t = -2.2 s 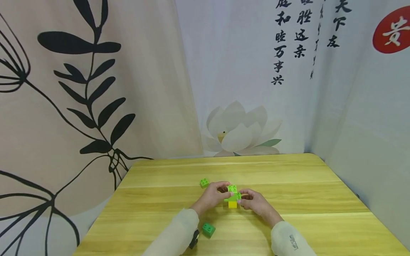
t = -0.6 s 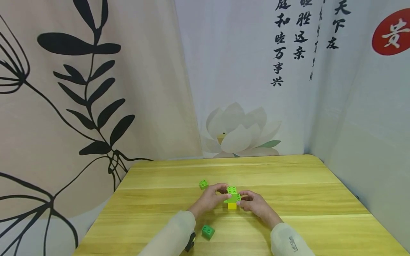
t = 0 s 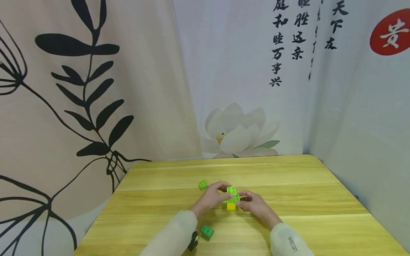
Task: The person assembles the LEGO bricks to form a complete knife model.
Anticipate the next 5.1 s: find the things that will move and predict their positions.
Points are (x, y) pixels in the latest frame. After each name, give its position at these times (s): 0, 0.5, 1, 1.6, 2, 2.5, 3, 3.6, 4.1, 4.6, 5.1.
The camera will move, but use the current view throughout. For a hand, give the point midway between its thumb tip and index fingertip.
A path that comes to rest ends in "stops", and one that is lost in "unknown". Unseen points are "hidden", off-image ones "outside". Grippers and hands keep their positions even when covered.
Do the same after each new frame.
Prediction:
left hand: (228, 189) (229, 191) (229, 191) (229, 191) (226, 190) (213, 181) (201, 179) (195, 177) (196, 180) (195, 182) (197, 183)

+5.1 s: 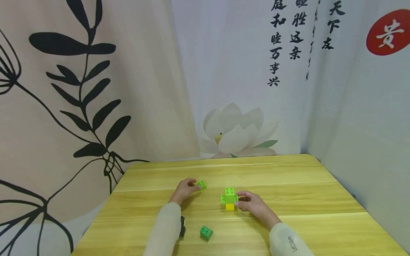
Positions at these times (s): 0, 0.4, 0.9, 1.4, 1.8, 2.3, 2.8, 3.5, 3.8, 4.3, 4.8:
lime green square brick: (202, 185) (202, 185) (201, 186) (205, 183) (212, 183) (216, 183) (220, 184) (227, 184) stops
left hand: (195, 184) (197, 185) (196, 186) (200, 184) (207, 183) (211, 184) (216, 185) (222, 185) (224, 186) stops

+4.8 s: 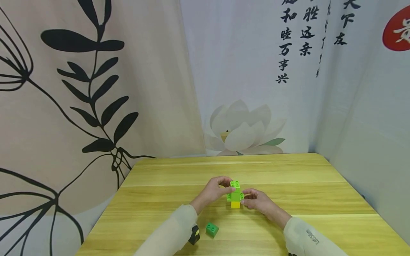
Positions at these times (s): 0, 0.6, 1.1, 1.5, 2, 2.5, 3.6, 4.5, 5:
right hand: (237, 197) (236, 196) (237, 196) (237, 196) (236, 197) (236, 197) (236, 197) (237, 192) (235, 186)

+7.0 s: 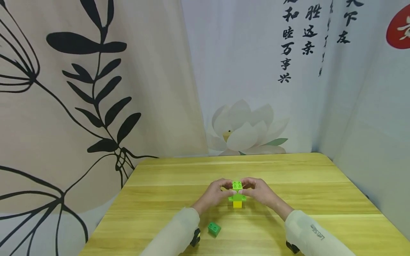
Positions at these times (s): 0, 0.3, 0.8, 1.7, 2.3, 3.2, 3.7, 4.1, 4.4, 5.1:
dark green sloped brick: (214, 229) (214, 229) (214, 229) (214, 229) (214, 229) (214, 229) (218, 222) (218, 222) (217, 220) (214, 214)
left hand: (232, 188) (232, 188) (232, 188) (223, 190) (214, 200) (210, 220) (211, 214) (213, 219) (213, 220) (209, 214)

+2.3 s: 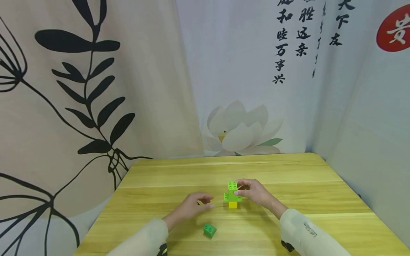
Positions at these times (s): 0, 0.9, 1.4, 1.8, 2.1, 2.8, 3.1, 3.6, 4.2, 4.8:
dark green sloped brick: (209, 230) (210, 231) (213, 223) (213, 223) (212, 221) (209, 215) (208, 208) (209, 191) (220, 177) (230, 180)
left hand: (209, 201) (205, 222) (206, 216) (209, 220) (209, 221) (204, 215) (203, 209) (205, 190) (214, 176) (226, 179)

